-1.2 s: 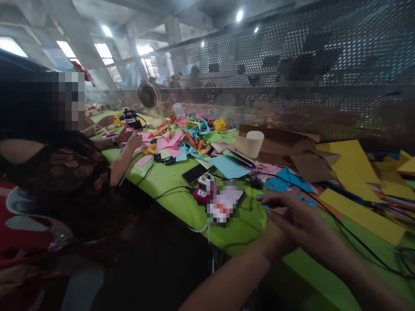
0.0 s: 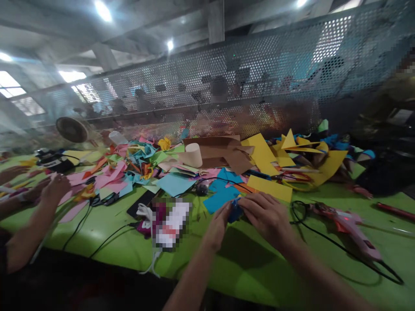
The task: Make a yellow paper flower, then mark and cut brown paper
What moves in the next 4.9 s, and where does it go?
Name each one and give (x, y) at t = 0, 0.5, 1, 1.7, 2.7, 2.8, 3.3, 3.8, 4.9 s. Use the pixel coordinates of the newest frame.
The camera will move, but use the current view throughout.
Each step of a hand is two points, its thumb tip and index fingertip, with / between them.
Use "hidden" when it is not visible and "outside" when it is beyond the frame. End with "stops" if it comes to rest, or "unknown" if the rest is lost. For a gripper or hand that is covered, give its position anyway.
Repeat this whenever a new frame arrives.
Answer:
blue clay in plastic wrap: (235, 210) (233, 202) (236, 208) (237, 211) (232, 209) (232, 209) (236, 207) (221, 202) (198, 201)
small blue clay piece: hidden hidden hidden hidden hidden hidden hidden (255, 197) (246, 202)
left hand: (230, 204)/(235, 200) (229, 200)/(233, 195) (235, 205)/(234, 204) (238, 207)/(236, 207) (231, 205)/(229, 205) (233, 205)/(230, 205) (233, 205)/(231, 205) (226, 200)/(225, 193) (254, 205)/(251, 199)
right hand: (244, 206)/(238, 204) (245, 205)/(243, 207) (245, 203)/(243, 202) (243, 208)/(238, 206) (240, 207)/(237, 204) (241, 208)/(236, 205) (247, 202)/(243, 198) (258, 195)/(253, 191) (250, 201)/(250, 189)

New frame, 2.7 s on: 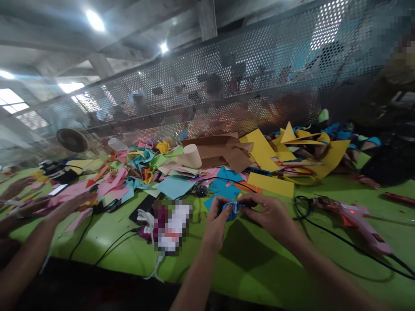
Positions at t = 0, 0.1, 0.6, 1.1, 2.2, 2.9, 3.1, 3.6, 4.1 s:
blue clay in plastic wrap: (231, 209) (231, 210) (234, 208) (220, 203) (198, 203) stops
small blue clay piece: hidden hidden hidden (254, 196) (245, 202) (243, 200) (244, 202) hidden hidden
left hand: (230, 205)/(228, 205) (232, 205)/(230, 205) (232, 206)/(231, 205) (225, 201)/(224, 194) (253, 205)/(250, 198) (246, 201)/(244, 196) (242, 198)/(246, 201) (272, 214)/(271, 200) (261, 219)/(272, 191)
right hand: (240, 207)/(236, 204) (241, 208)/(236, 205) (246, 201)/(242, 198) (256, 194)/(252, 190) (248, 201)/(249, 188) (254, 188)/(254, 190) (255, 188)/(254, 192) (268, 179)/(258, 167) (257, 199)/(254, 164)

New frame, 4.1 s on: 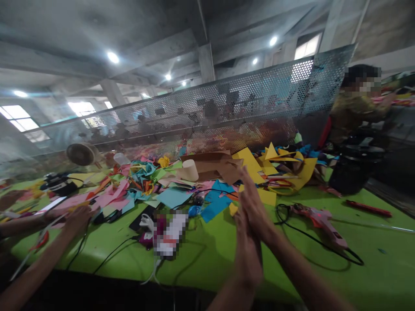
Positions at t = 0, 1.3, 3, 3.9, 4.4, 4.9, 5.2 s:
small blue clay piece: hidden (219, 236) (215, 242) hidden hidden (218, 220) (230, 226)
left hand: (240, 212)/(251, 194) (218, 203)/(234, 192) unknown
right hand: (237, 197)/(235, 173) (221, 241)/(214, 204) (209, 234)/(205, 204) (209, 213)/(207, 191) (210, 207)/(210, 185) (220, 206)/(216, 198) (221, 206)/(216, 193)

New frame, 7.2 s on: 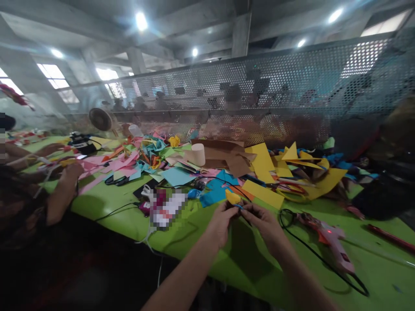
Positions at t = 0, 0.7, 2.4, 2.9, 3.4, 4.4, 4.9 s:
small blue clay piece: (241, 206) (249, 202) (240, 210) stops
yellow flower on brown paper cone: (233, 200) (238, 192) (238, 198) stops
left hand: (243, 208)/(241, 202) (243, 200)/(238, 198) (235, 201)/(239, 198) unknown
right hand: (241, 210)/(241, 213) (252, 206)/(250, 205) (244, 212)/(243, 211) (245, 211)/(243, 211) (244, 209)/(247, 214) (245, 211)/(246, 213) (248, 211)/(246, 212)

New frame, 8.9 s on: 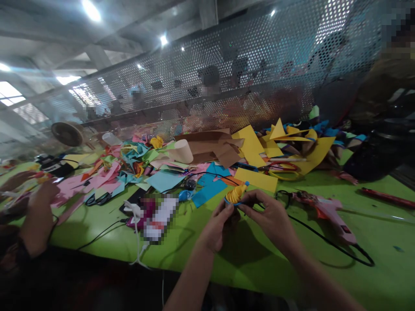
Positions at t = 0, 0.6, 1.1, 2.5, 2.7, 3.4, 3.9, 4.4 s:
left hand: (232, 204)/(233, 201) (232, 203)/(234, 200) (229, 199)/(235, 202) (227, 198)/(235, 205) (226, 197)/(234, 206) (227, 198)/(233, 209) (227, 199)/(235, 211) unknown

